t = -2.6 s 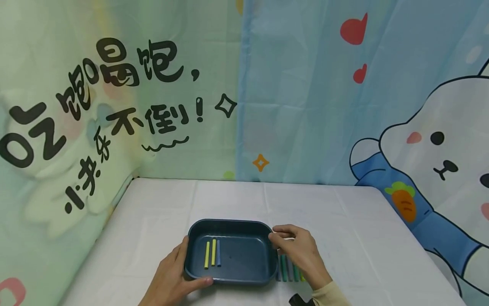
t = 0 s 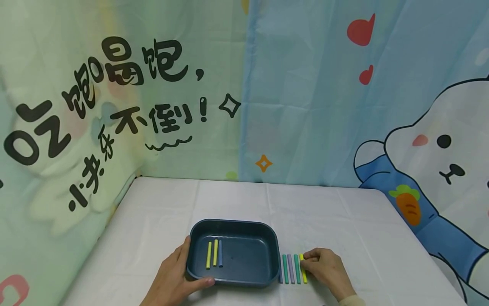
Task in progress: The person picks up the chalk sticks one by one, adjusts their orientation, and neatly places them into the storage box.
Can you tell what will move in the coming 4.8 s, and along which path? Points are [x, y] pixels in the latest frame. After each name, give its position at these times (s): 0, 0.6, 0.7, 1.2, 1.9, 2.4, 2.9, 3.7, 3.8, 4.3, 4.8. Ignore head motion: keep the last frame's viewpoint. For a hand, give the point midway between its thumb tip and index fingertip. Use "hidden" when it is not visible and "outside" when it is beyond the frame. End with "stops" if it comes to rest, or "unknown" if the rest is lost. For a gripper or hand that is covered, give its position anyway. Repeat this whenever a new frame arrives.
yellow chalk stick: [303, 269] [303, 268] [303, 266] [298, 260] [284, 250] [264, 244] [243, 243] [229, 241] [228, 241] [224, 246] [224, 251]
right hand: [315, 254] [315, 252] [315, 251] [310, 244] [296, 234] [279, 229] [259, 229] [247, 228] [247, 228] [243, 233] [242, 238]

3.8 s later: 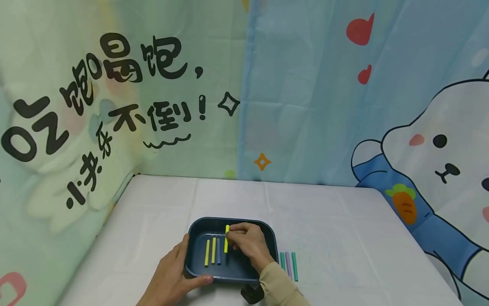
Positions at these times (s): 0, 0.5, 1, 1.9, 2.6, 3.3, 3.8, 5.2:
yellow chalk stick: [226, 239] [223, 244] [223, 249] stops
right hand: [245, 227] [241, 232] [241, 236] [242, 233] [263, 226] [285, 224] [301, 231] [309, 251]

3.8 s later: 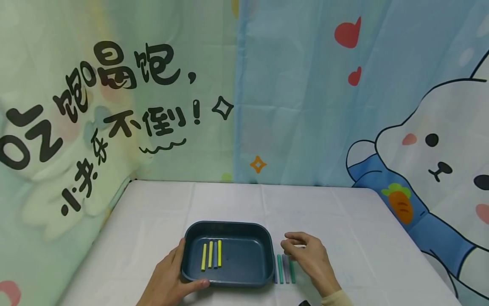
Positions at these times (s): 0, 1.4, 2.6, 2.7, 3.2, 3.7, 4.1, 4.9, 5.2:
green chalk stick: [292, 269] [292, 269] [286, 254] [281, 252] [257, 246] [245, 244] [238, 243] [232, 246] [229, 247]
right hand: [296, 233] [305, 252] [298, 239] [293, 235] [272, 228] [261, 228] [255, 227] [250, 229] [246, 231]

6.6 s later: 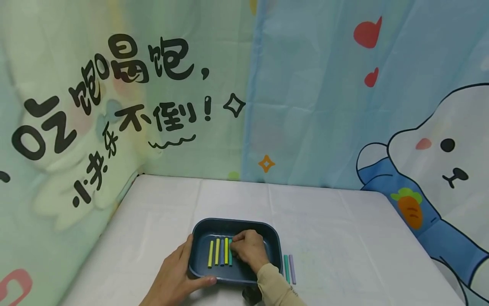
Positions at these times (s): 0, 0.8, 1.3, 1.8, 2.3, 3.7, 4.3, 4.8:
right hand: [248, 238] [249, 236] [256, 235] [265, 232] [277, 229] [307, 245] [306, 252] [303, 252]

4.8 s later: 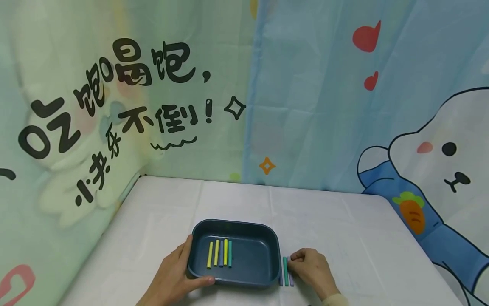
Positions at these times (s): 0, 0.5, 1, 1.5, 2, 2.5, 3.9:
purple chalk stick: [290, 271] [292, 265] [279, 248] [267, 246] [259, 244] [254, 244] [237, 246]
right hand: [303, 254] [305, 248] [293, 232] [283, 229] [275, 229] [269, 230] [254, 232]

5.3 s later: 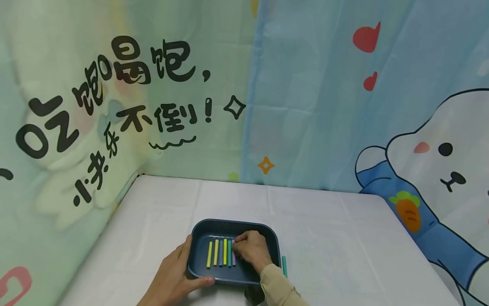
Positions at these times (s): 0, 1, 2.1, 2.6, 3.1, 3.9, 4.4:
right hand: [251, 238] [256, 234] [279, 227] [292, 230] [299, 239] [299, 250] [298, 253]

